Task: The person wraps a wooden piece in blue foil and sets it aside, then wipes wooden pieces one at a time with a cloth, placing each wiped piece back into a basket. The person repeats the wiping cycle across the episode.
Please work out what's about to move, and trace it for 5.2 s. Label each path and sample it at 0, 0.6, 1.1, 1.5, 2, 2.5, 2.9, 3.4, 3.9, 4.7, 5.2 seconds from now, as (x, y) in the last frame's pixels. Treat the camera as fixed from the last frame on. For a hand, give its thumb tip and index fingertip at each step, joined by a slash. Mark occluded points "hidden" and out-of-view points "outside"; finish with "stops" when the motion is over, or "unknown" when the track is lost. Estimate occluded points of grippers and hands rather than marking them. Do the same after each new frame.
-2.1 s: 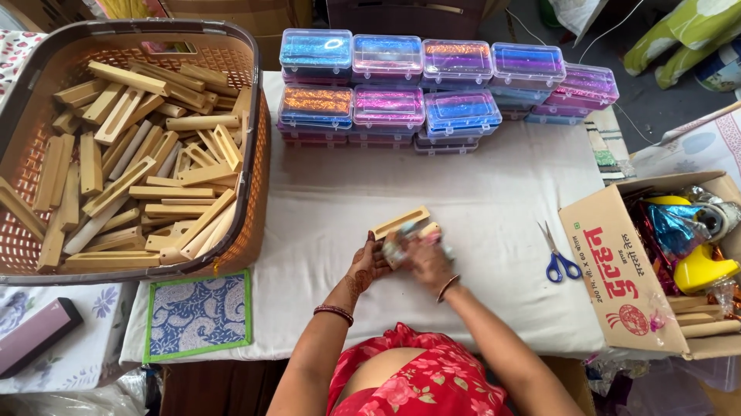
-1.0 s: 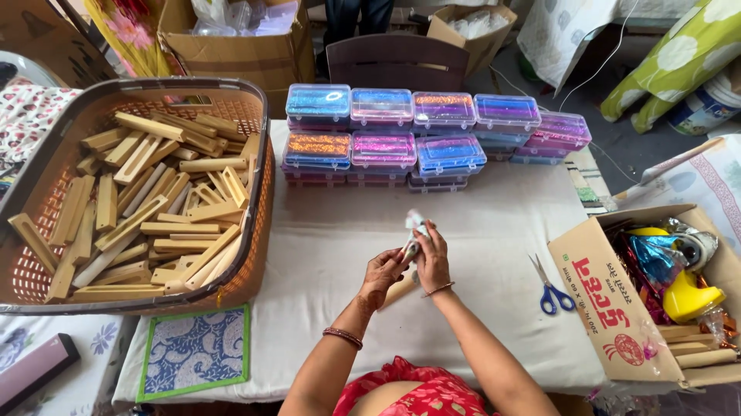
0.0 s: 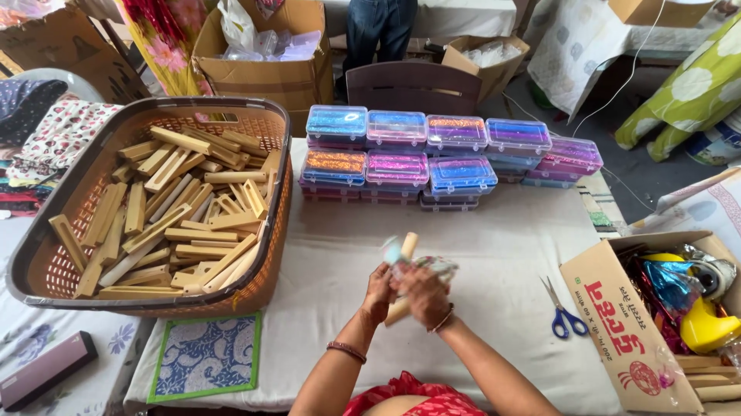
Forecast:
floral wiping cloth: (415, 261) (409, 250) (392, 259) (391, 267) (397, 259) (403, 261) (389, 266) (430, 272) (398, 273) (390, 277) (407, 250)
slotted wooden piece: (404, 257) (393, 282) (384, 266) (392, 253) (409, 266) (408, 267) (408, 267) (378, 271) stops
slotted wooden piece: (405, 307) (405, 307) (405, 307) (405, 307) (405, 307) (405, 307) (405, 307) (417, 291) (410, 265) (412, 274) (401, 300)
left hand: (400, 266)/(405, 266) (387, 269)/(399, 267) (370, 266)/(388, 265) (373, 253)/(401, 267) (393, 261)/(408, 269) (404, 276)/(410, 283) (395, 268)/(411, 273) (415, 303)/(412, 283) (391, 264)/(400, 262) (405, 277)/(409, 271) (405, 282)/(417, 280)
right hand: (409, 276)/(403, 277) (415, 275)/(405, 269) (392, 286)/(389, 274) (386, 294)/(387, 290) (393, 286)/(390, 265) (395, 283)/(397, 257) (391, 300)/(386, 278) (439, 280)/(440, 263) (404, 296)/(403, 280) (401, 301)/(394, 282) (408, 287)/(404, 268)

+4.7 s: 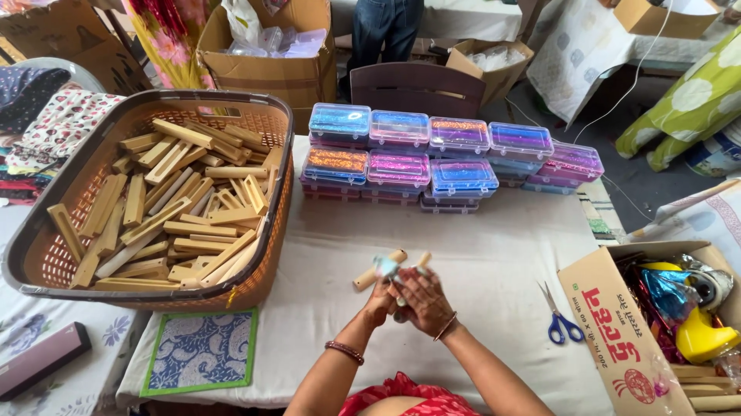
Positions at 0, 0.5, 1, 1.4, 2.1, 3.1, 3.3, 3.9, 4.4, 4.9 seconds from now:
floral wiping cloth: (390, 275) (408, 249) (410, 260) (397, 289) (394, 252) (408, 254) (435, 270) (416, 271) (450, 284) (445, 274)
slotted wooden piece: (379, 270) (379, 270) (379, 270) (383, 262) (412, 255) (415, 279) (415, 284) (430, 272) (429, 283) (433, 287)
slotted wooden piece: (413, 273) (403, 298) (403, 301) (412, 300) (412, 300) (412, 300) (419, 303) (434, 287) (448, 286) (445, 287)
left hand: (405, 276)/(409, 270) (405, 280)/(417, 279) (402, 283)/(410, 282) (382, 275)/(382, 255) (405, 259)/(415, 258) (400, 268)/(414, 275) (417, 283)/(421, 286) (416, 280)/(417, 276) (417, 300)/(407, 287) (415, 310)/(413, 292)
right hand: (400, 300)/(394, 280) (408, 286)/(405, 266) (413, 289)/(407, 274) (405, 301)/(399, 291) (397, 290)/(398, 268) (400, 291)/(401, 268) (439, 264)/(441, 255) (431, 290)/(422, 279) (465, 283)/(462, 267) (458, 273)/(451, 261)

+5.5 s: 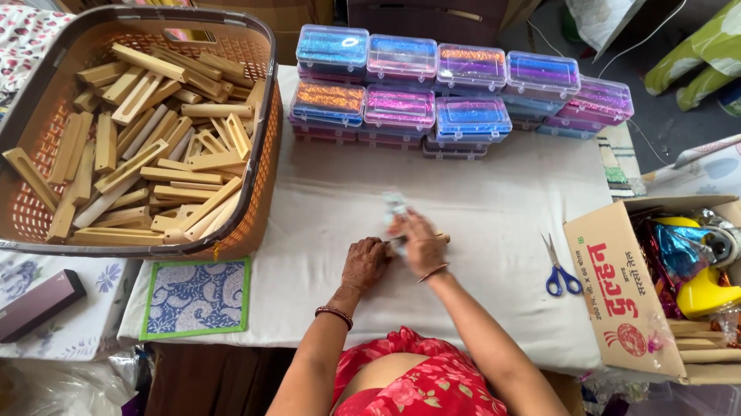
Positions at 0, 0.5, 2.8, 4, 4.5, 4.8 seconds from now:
floral wiping cloth: (397, 220) (421, 219) (418, 225) (387, 224) (429, 226) (385, 238)
slotted wooden piece: (415, 240) (398, 244) (401, 247) (423, 236) stops
slotted wooden piece: (417, 244) (399, 248) (403, 253) (425, 241) (419, 246) (425, 243)
right hand: (402, 228)/(394, 225) (428, 236)/(433, 218) (421, 255)/(423, 232) (403, 240)/(388, 228) (444, 242)/(441, 226) (406, 252)/(401, 242)

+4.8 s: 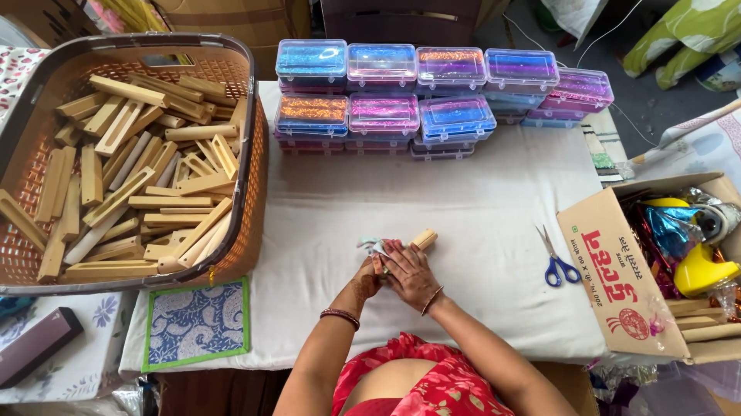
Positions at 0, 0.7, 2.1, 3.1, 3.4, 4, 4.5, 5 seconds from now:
floral wiping cloth: (376, 248) (399, 239) (409, 232) (399, 224) (437, 226) (421, 240) (392, 242) (395, 234)
slotted wooden piece: (413, 246) (401, 258) (419, 230) (414, 230) (403, 241) (383, 242) (375, 244) (376, 245)
slotted wooden piece: (417, 250) (406, 261) hidden hidden (408, 259) (396, 255) (385, 262) (386, 260)
left hand: (387, 246)/(398, 250) (389, 254)/(397, 260) (393, 247)/(401, 243) (389, 239)/(400, 241) (396, 248)/(393, 242) (384, 272)/(382, 250) (377, 274)/(374, 257) (376, 273)/(371, 256)
right hand: (398, 260)/(392, 252) (407, 270)/(400, 243) (418, 257)/(413, 235) (401, 254)/(398, 231) (441, 227)/(441, 213) (414, 263)/(400, 247) (403, 254)/(398, 232) (400, 244)/(395, 229)

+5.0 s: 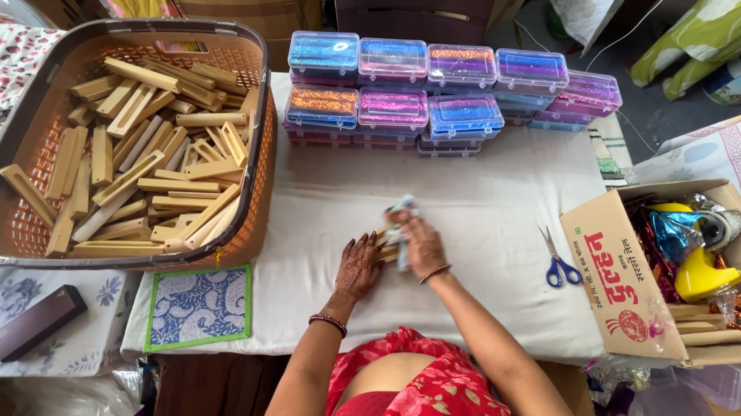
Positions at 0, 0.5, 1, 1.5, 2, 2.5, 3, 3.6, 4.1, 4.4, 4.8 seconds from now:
floral wiping cloth: (402, 226) (390, 232) (394, 232) (413, 227) (419, 209) (413, 213) (412, 221) (410, 234) (429, 237) (424, 259) (433, 238)
slotted wooden piece: (383, 236) (381, 239) (380, 242) (378, 245) (378, 245) (378, 245) (378, 245) (386, 235) (405, 224) (413, 232) (387, 246)
slotted wooden piece: (391, 252) (400, 247) (401, 246) (400, 258) (404, 257) (398, 254) (400, 261) (401, 282) (401, 282) (401, 282) (410, 278)
left hand: (381, 264)/(377, 247) (380, 265)/(376, 248) (380, 265)/(377, 252) (396, 265)/(398, 255) (400, 237)/(414, 241) (399, 243)/(407, 240) (400, 241)/(406, 240) (381, 244)/(380, 230) (402, 238)/(400, 230) (403, 239)/(406, 238) (416, 284)/(416, 263)
right hand: (406, 236)/(402, 221) (399, 246)/(391, 235) (406, 254)/(393, 246) (418, 259)/(410, 251) (408, 237)/(410, 221) (399, 249)/(397, 231) (402, 256)/(404, 238) (420, 261)/(415, 250) (439, 226)/(441, 220) (420, 243)/(425, 229) (442, 232)/(443, 222)

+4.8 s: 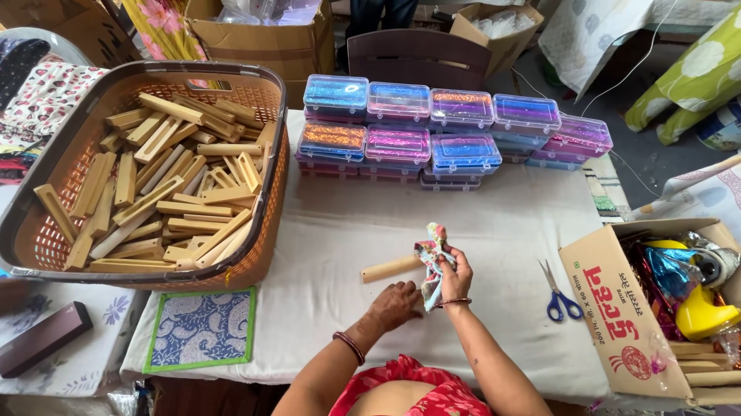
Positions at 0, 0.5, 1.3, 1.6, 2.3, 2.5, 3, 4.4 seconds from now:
floral wiping cloth: (433, 262) (444, 232) (471, 275) (471, 275) (471, 275) (471, 275) (471, 275) (431, 260)
slotted wooden piece: (391, 268) (391, 268) (402, 266) (393, 250) (403, 267) (398, 267) (396, 272) (410, 269)
slotted wooden piece: (410, 300) (408, 276) (381, 256) (374, 260) (394, 279) (394, 274) (396, 277) (411, 273)
left hand: (416, 308)/(417, 288) (408, 261)/(414, 261) (377, 252)/(377, 249) (377, 258)/(373, 253) (385, 278)/(381, 253) (388, 278)/(381, 253) (393, 286)/(382, 268) (397, 284)/(396, 267)
right hand: (441, 256)/(443, 247) (430, 261)/(426, 255) (403, 274)/(406, 250) (398, 269)/(399, 265) (418, 277)/(413, 264) (410, 278)/(403, 267) (415, 279)/(407, 266) (429, 261)/(436, 249)

